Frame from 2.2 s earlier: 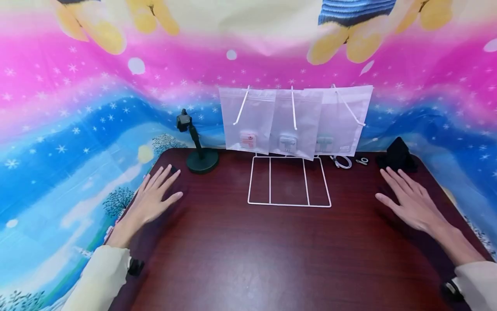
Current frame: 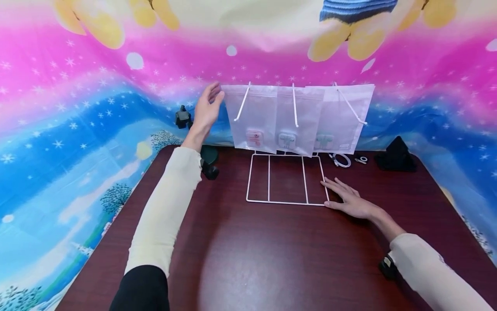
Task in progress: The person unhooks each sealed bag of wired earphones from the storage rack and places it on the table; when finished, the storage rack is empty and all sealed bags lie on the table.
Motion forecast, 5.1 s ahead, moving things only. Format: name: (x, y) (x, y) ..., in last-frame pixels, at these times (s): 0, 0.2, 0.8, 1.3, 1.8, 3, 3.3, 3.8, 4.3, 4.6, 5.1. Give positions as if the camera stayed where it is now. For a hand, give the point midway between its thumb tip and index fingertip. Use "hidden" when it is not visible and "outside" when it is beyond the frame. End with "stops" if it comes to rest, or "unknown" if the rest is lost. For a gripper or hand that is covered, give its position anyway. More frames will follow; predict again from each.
sealed bag of pink earphones: (252, 118) (249, 118) (245, 123) (240, 136) (235, 153) (204, 181) (205, 185) (210, 201) (218, 208) (219, 209) (225, 213)
left hand: (218, 86) (220, 87) (221, 98) (214, 108) (205, 124) (171, 151) (172, 153) (186, 166) (198, 175) (199, 176) (197, 157)

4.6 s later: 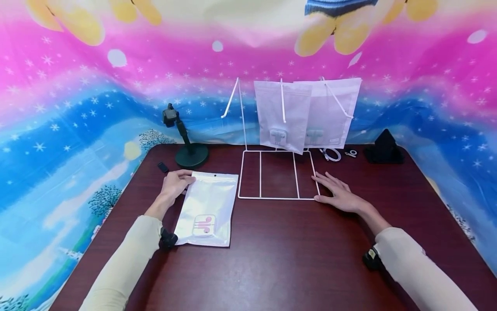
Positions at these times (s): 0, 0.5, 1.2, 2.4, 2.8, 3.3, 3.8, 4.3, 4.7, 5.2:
sealed bag of blue earphones: (283, 117) (283, 117) (283, 117) (282, 118) (280, 125) (283, 143) (282, 158) (273, 163) (235, 171) (180, 175)
left hand: (190, 175) (187, 156) (226, 115) (255, 94) (253, 100) (252, 116) (248, 127) (237, 132) (198, 140) (137, 150)

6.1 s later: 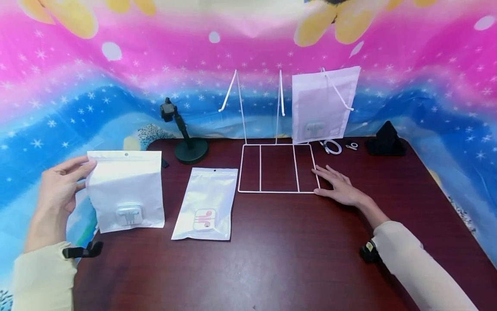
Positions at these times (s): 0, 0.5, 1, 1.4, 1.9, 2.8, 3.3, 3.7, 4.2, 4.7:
sealed bag of blue earphones: (127, 191) (136, 204) (146, 205) stops
left hand: (94, 158) (111, 165) (126, 170) (131, 173) (141, 163) (238, 168) (238, 174) stops

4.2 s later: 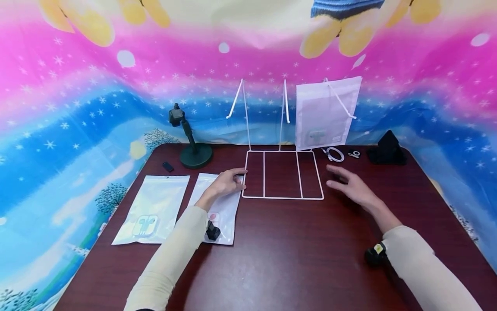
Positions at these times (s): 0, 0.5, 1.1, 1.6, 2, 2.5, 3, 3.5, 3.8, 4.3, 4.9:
sealed bag of green earphones: (325, 114) (325, 114) (325, 114) (327, 115) (327, 117) (328, 121) (335, 131) (344, 148) (349, 157) (360, 164) (367, 198)
right hand: (324, 172) (355, 128) (355, 97) (356, 97) (355, 98) (348, 102) (362, 110) (378, 122) (385, 127) (397, 130) (388, 156)

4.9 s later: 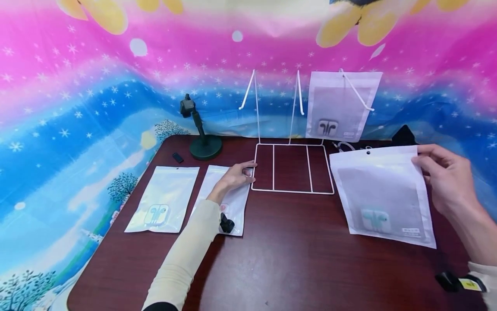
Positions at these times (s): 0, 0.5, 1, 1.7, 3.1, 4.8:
sealed bag of green earphones: (383, 194) (382, 202) (375, 203) (372, 209) stops
sealed bag of black earphones: (342, 106) (342, 106) (342, 106) (342, 106) (346, 109) (369, 156)
right hand: (407, 151) (399, 161) (388, 169) (390, 166) (372, 87) (402, 113)

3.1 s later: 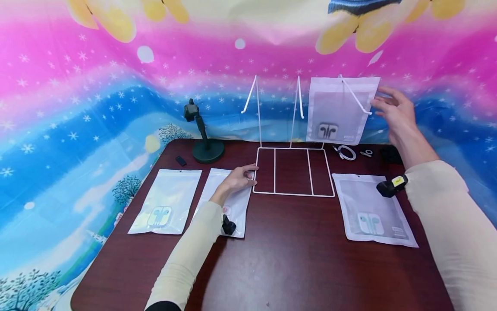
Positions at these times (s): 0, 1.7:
sealed bag of black earphones: (341, 111) (367, 151)
right hand: (370, 92) (399, 116)

